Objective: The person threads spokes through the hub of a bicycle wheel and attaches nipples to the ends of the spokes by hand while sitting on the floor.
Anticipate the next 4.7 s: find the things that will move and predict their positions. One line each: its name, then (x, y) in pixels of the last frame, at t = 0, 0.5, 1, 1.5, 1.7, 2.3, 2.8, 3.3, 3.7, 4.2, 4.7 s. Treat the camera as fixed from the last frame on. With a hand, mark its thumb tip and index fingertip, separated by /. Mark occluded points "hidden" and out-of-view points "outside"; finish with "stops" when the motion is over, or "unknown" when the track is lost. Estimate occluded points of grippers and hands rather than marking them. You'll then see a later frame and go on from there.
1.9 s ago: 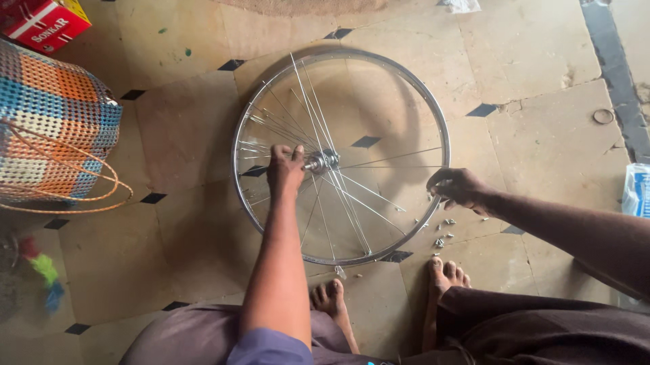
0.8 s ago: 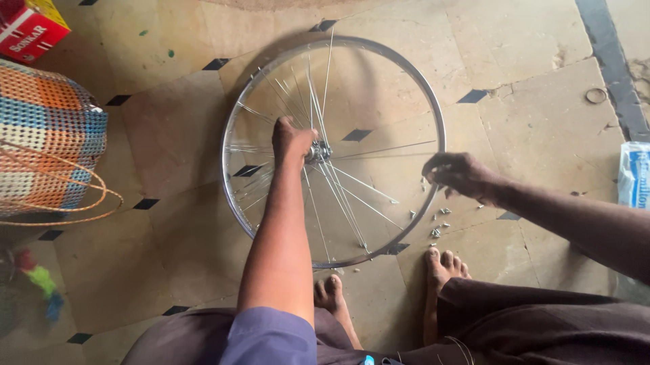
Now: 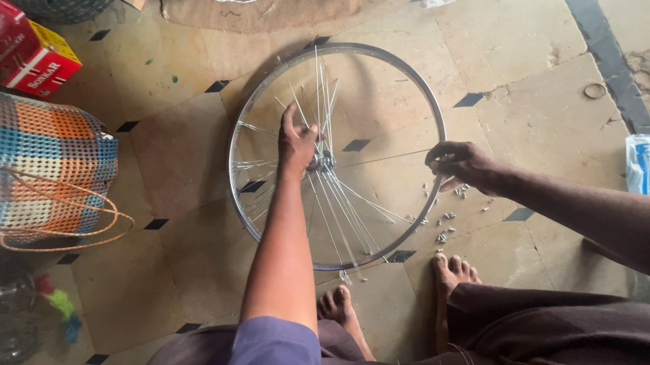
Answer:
spoked metal bicycle wheel: (331, 158) (326, 150) (325, 152) (319, 152) (318, 151) (320, 157) (322, 156) (322, 159) stops
left hand: (313, 127)/(293, 107) (320, 177)/(307, 172) (336, 173)/(318, 166) (330, 145)/(328, 144) (330, 146)/(326, 141) (348, 141)/(353, 133) (379, 149)/(378, 139) (371, 155)/(370, 149) (373, 157)/(342, 162) (411, 181)/(410, 182) (426, 180)/(424, 178)
right hand: (434, 165)/(428, 164) (427, 158)/(424, 156) (425, 155)/(422, 154) (426, 164)/(421, 160) (430, 169)/(422, 159) (440, 156)/(435, 160) (442, 158)/(435, 155) (441, 156)/(437, 155) (439, 173)/(435, 159) (439, 165)/(436, 159) (448, 180)/(448, 175)

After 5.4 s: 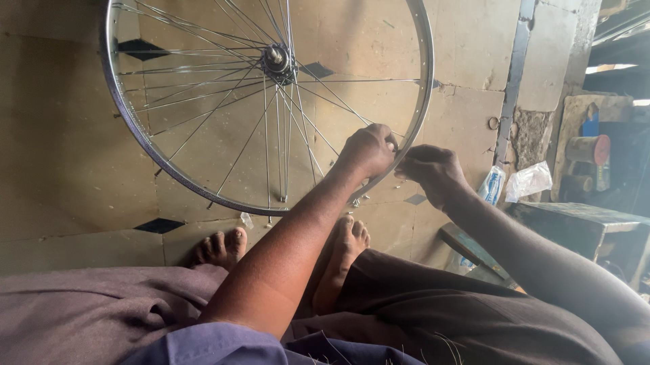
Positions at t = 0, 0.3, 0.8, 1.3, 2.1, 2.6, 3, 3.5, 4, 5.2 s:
spoked metal bicycle wheel: (275, 67) (272, 67) (278, 68) (285, 59) (333, 69) (319, 58) (332, 52) (313, 58) (295, 57) (282, 61)
left hand: (393, 147)/(390, 146) (390, 148)/(388, 147) (390, 149)/(389, 148) (395, 149)/(387, 140) (413, 151)/(400, 157) (396, 145)/(382, 151) (391, 155)/(381, 152) (386, 160)/(388, 111) (386, 128)/(374, 110) (401, 131)/(394, 134)
right hand: (402, 167)/(401, 159) (399, 168)/(399, 157) (406, 168)/(403, 153) (422, 159)/(410, 153) (419, 152)/(410, 152) (424, 178)/(420, 170) (403, 176)/(400, 177) (431, 131)/(424, 128) (412, 152)/(411, 143) (418, 147)/(413, 142)

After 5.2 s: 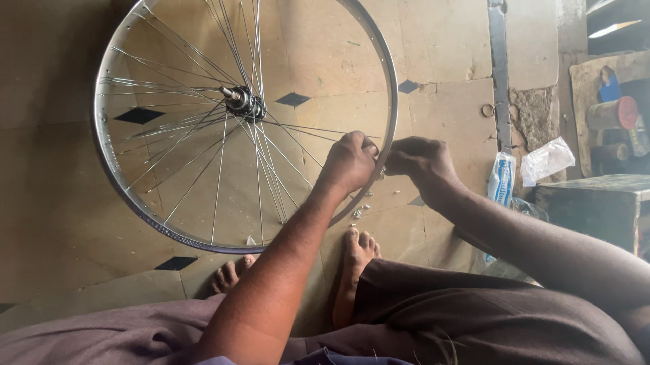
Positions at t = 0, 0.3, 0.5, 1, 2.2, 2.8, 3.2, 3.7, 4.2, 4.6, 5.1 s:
spoked metal bicycle wheel: (246, 104) (247, 104) (247, 104) (249, 102) (254, 93) (255, 99) (286, 89) (295, 98) (310, 107) (287, 107) (285, 106)
left hand: (374, 146)/(369, 150) (374, 147)/(369, 150) (376, 147)/(370, 152) (379, 147)/(372, 145) (382, 147)/(373, 141) (372, 144)/(368, 130) (383, 143)/(376, 144) (393, 149)/(385, 152) (344, 96)/(350, 97) (91, 57)/(92, 66) (102, 86)/(81, 78)
right hand: (390, 161)/(387, 155) (386, 163)/(386, 155) (386, 161)/(390, 142) (393, 166)/(383, 157) (397, 148)/(389, 142) (405, 153)/(406, 151) (392, 183)/(388, 172) (397, 176)/(389, 172) (434, 125)/(415, 117) (429, 138)/(412, 128) (430, 130)/(418, 120)

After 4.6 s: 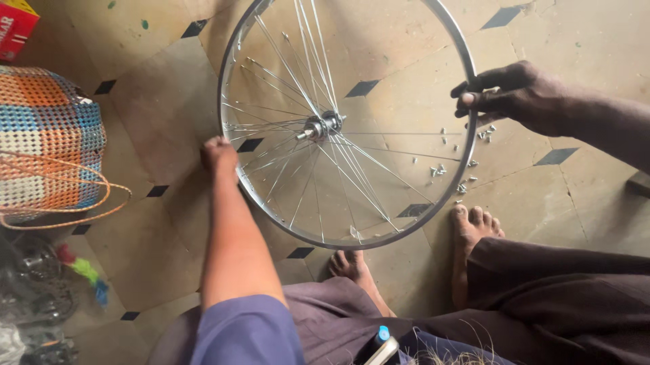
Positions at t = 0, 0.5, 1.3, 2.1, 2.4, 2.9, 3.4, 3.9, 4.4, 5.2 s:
spoked metal bicycle wheel: (338, 120) (339, 119) (335, 122) (311, 158) (307, 165) (346, 121) (338, 140) (335, 133) (337, 135) (331, 144)
left hand: (222, 134)/(225, 139) (234, 149)/(224, 148) (224, 109)/(221, 106) (298, 103)/(289, 100) (317, 92)/(308, 87) (240, 117)/(232, 111) (229, 121)/(220, 113) (380, 99)/(383, 88) (437, 168)/(434, 135) (376, 120)/(387, 124)
right hand: (467, 99)/(460, 93) (468, 90)/(465, 82) (463, 99)/(456, 91) (426, 139)/(428, 135) (415, 142)/(418, 136) (465, 101)/(462, 91) (453, 130)/(450, 128) (453, 127)/(450, 127) (455, 113)/(452, 122) (453, 142)/(447, 145)

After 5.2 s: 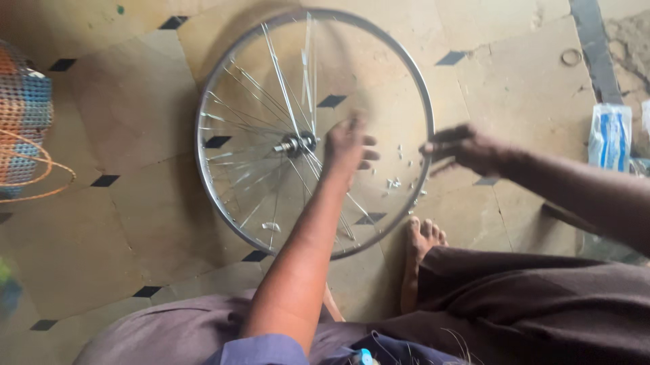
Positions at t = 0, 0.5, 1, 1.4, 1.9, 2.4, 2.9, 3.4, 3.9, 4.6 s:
spoked metal bicycle wheel: (310, 139) (309, 145) (316, 142) (322, 113) (319, 104) (315, 106) (310, 112) (316, 113) (300, 121) (301, 120)
left hand: (359, 120)/(366, 126) (348, 102)/(332, 99) (305, 114)/(296, 106) (338, 85)/(336, 85) (370, 137)/(374, 121) (347, 107)/(347, 109) (373, 125)/(375, 118) (362, 122)/(350, 98) (410, 148)/(408, 140) (429, 156)/(418, 152)
right hand: (428, 150)/(421, 152) (422, 178)/(418, 181) (423, 178)/(418, 183) (422, 173)/(418, 181) (416, 173)/(410, 182) (415, 172)/(408, 178) (428, 170)/(416, 174) (449, 153)/(439, 149) (438, 164)/(433, 160) (434, 169)/(433, 162)

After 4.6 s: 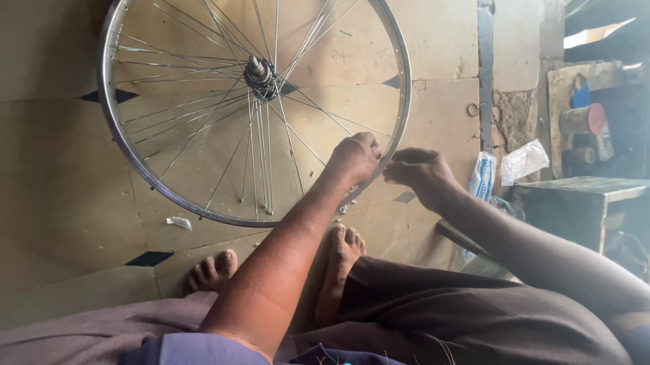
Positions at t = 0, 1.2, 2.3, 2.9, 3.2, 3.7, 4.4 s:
spoked metal bicycle wheel: (260, 80) (275, 72) (317, 68) (320, 63) (297, 69) (269, 71) (263, 65)
left hand: (383, 157)/(372, 151) (377, 157)/(374, 150) (386, 146)/(373, 152) (392, 149)/(377, 134) (376, 155)/(369, 140) (345, 150)/(343, 140) (339, 148)/(333, 142)
right hand: (392, 171)/(388, 164) (403, 157)/(395, 154) (395, 160)/(389, 149) (376, 166)/(375, 161) (388, 168)/(386, 166) (389, 133)/(390, 137) (392, 133)/(389, 129)

